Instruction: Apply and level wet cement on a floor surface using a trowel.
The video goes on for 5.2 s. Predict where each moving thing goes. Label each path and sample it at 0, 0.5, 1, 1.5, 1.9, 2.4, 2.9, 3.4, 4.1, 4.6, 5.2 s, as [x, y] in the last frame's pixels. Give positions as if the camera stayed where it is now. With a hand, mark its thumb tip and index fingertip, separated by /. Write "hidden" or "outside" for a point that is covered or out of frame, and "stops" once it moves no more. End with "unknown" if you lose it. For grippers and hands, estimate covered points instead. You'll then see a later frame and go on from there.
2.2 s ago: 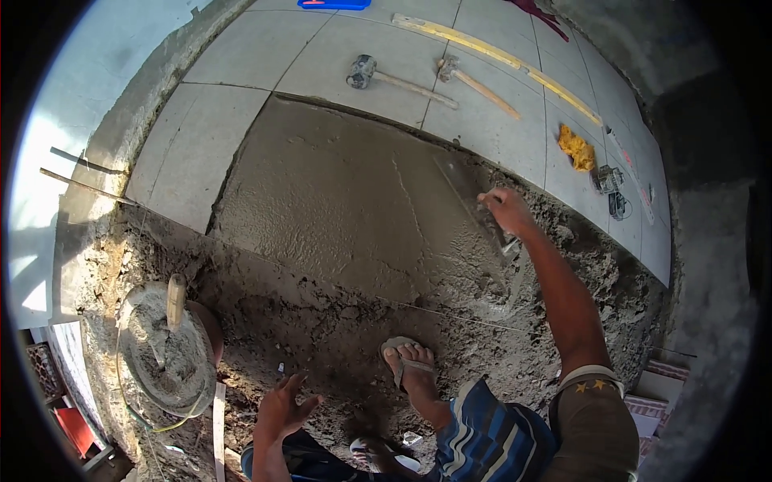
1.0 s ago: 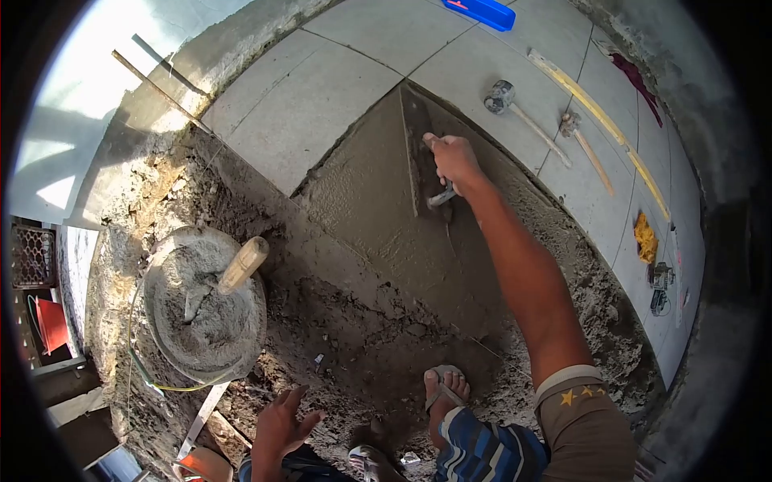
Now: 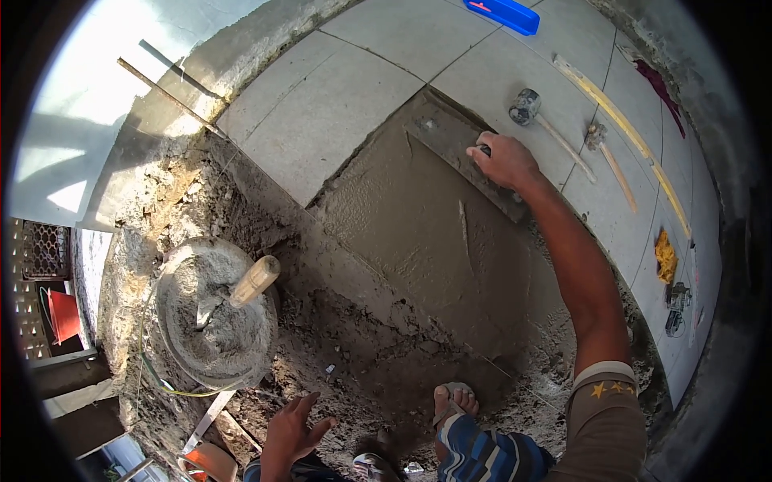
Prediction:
rectangular finishing float: [468, 163] [481, 158] [473, 122] [452, 135] [413, 176] [391, 211] [460, 164] [460, 166] [438, 179] [424, 219] [407, 172]
left hand: [337, 422]/[316, 394] [335, 426]/[314, 399] [333, 431]/[311, 404] [333, 438]/[310, 411] [331, 447]/[309, 418] [334, 439]/[314, 409] [336, 433]/[316, 404] [343, 427]/[322, 399] [341, 427]/[319, 400] [343, 431]/[321, 403] [339, 434]/[317, 405]
right hand: [471, 151]/[484, 149] [482, 147]/[495, 148] [469, 108]/[480, 104] [446, 127]/[461, 123] [412, 161]/[424, 151] [384, 201]/[393, 192] [461, 153]/[478, 152] [460, 153]/[475, 146] [443, 179]/[456, 171] [429, 220]/[442, 208] [398, 156]/[394, 147]

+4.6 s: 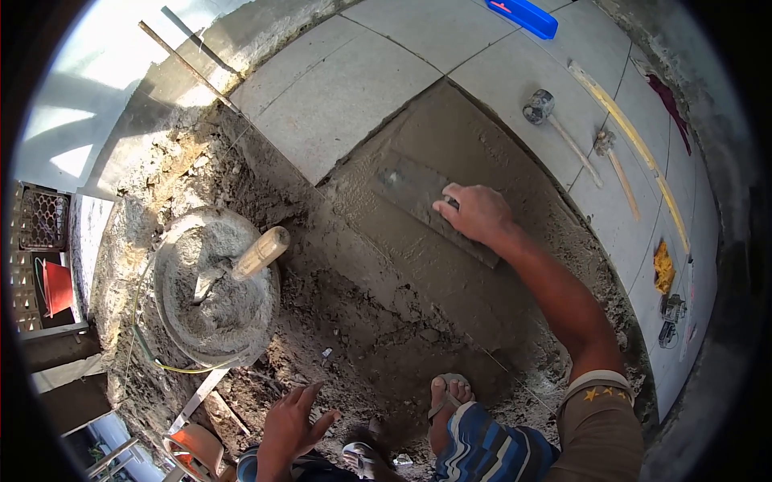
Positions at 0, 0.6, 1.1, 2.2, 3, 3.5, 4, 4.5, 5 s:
rectangular finishing float: [437, 206] [425, 158] [421, 133] [464, 173] [540, 259] [480, 181] [537, 258] [552, 290] [448, 188]
left hand: [339, 416]/[318, 386] [334, 419]/[313, 388] [328, 415]/[309, 387] [335, 403]/[319, 372] [365, 403]/[355, 369] [352, 391]/[340, 362] [368, 398]/[361, 365] [383, 405]/[371, 372] [350, 406]/[350, 389]
right hand: [442, 208]/[455, 198] [417, 142]/[414, 132] [404, 120]/[398, 111] [452, 158]/[444, 151] [543, 262]/[537, 251] [470, 166]/[461, 160] [540, 252]/[533, 242] [560, 294]/[555, 285] [440, 168]/[431, 160]

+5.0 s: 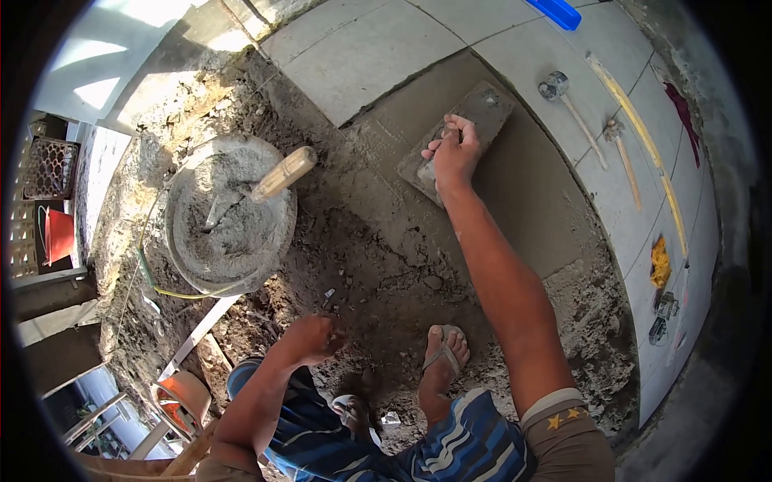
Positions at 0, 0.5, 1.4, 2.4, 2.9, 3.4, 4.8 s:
rectangular finishing float: [457, 142] [411, 117] [527, 239] [573, 295] [591, 331] [613, 341] hidden
wooden-handled masonry trowel: [247, 195] [247, 195] [247, 195] [247, 195] [247, 195] [247, 195] [250, 221]
left hand: [345, 351]/[346, 335] [338, 358]/[337, 332] [377, 353]/[374, 318] [397, 353]/[401, 321] [402, 355]/[402, 323] [405, 348]/[413, 326] [406, 313]/[399, 292]
right hand: [451, 124]/[443, 116] [406, 99]/[402, 91] [518, 227]/[512, 222] [568, 288]/[572, 286] [577, 345]/[596, 338] [608, 338]/[619, 335] [254, 224]/[286, 222]

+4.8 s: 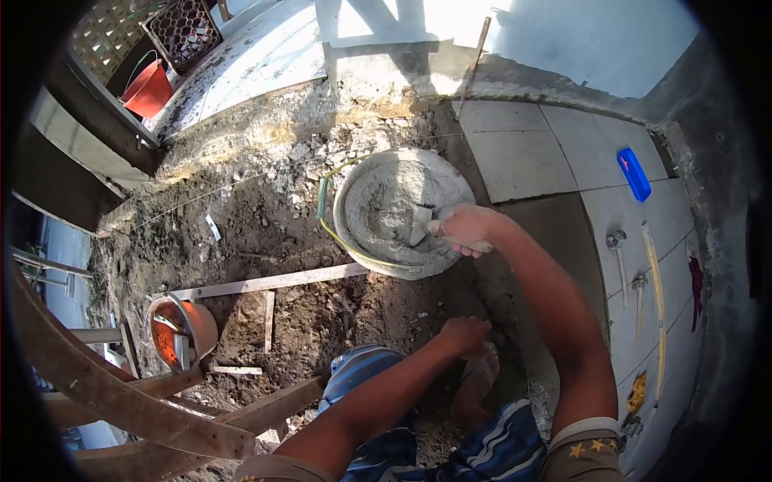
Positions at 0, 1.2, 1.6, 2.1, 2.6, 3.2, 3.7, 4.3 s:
wooden-handled masonry trowel: [434, 228] [535, 255] [554, 251] [578, 239] [554, 256] [585, 264] [580, 233] [557, 244]
left hand: [482, 349]/[478, 335] [460, 345]/[458, 324] [439, 340]/[436, 319] [434, 341]/[428, 321] [437, 343]/[432, 323] [427, 344]/[424, 322] [431, 344]/[426, 323] [434, 344]/[431, 322]
right hand: [435, 231]/[455, 245] [538, 274]/[532, 278] [555, 263]/[548, 270] [579, 246]/[572, 253] [560, 267]/[553, 277] [586, 273]/[579, 280] [582, 238]/[576, 247] [563, 247]/[560, 262]

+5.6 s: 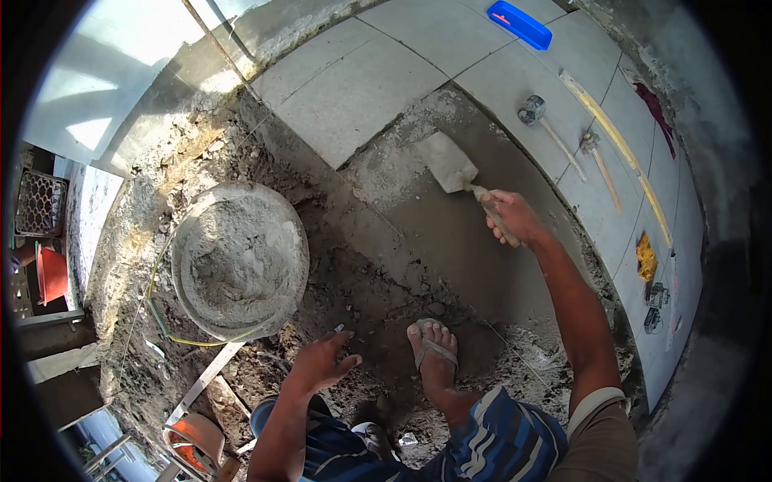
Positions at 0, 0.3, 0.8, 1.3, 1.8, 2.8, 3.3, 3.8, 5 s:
wooden-handled masonry trowel: [472, 188] [497, 194] [468, 216] [307, 245] [307, 255] [518, 188] [525, 232] [514, 255] [297, 258]
left hand: [360, 361]/[349, 336] [361, 361]/[350, 335] [364, 362]/[353, 335] [368, 358]/[354, 333] [366, 358]/[352, 332] [372, 357]/[362, 331] [370, 358]/[360, 332] [378, 362]/[370, 334] [377, 352]/[364, 326]
right hand: [484, 198]/[480, 210] [511, 201]/[507, 214] [482, 235]/[482, 231] [328, 249]/[357, 231] [336, 264]/[352, 251] [526, 200]/[522, 211] [540, 248]/[533, 254] [527, 271]/[523, 281] [321, 282]/[346, 260]

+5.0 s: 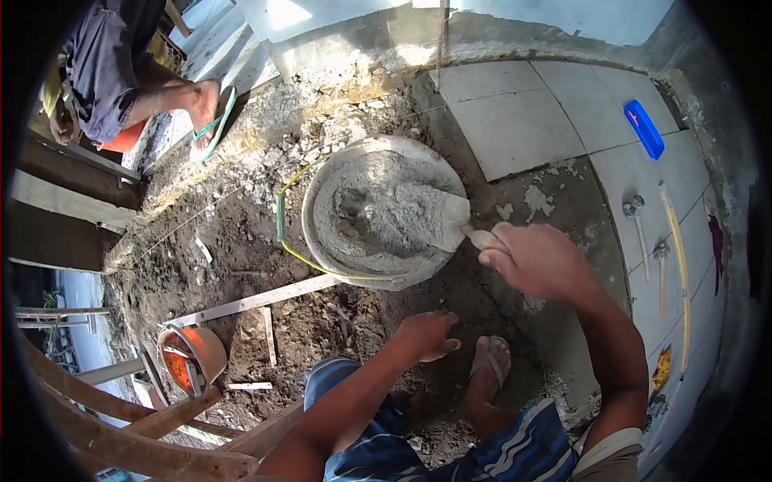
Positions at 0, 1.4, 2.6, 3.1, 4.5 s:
wooden-handled masonry trowel: [469, 233] [614, 291] [607, 304] [597, 240] [577, 308]
left hand: [459, 347]/[453, 320] [445, 347]/[444, 323] [440, 352]/[440, 324] [432, 348]/[429, 322] [427, 353]/[422, 324]
right hand: [487, 260]/[505, 252] [612, 309]/[605, 307] [605, 321]/[599, 319] [599, 255]/[592, 256] [579, 328]/[578, 331]

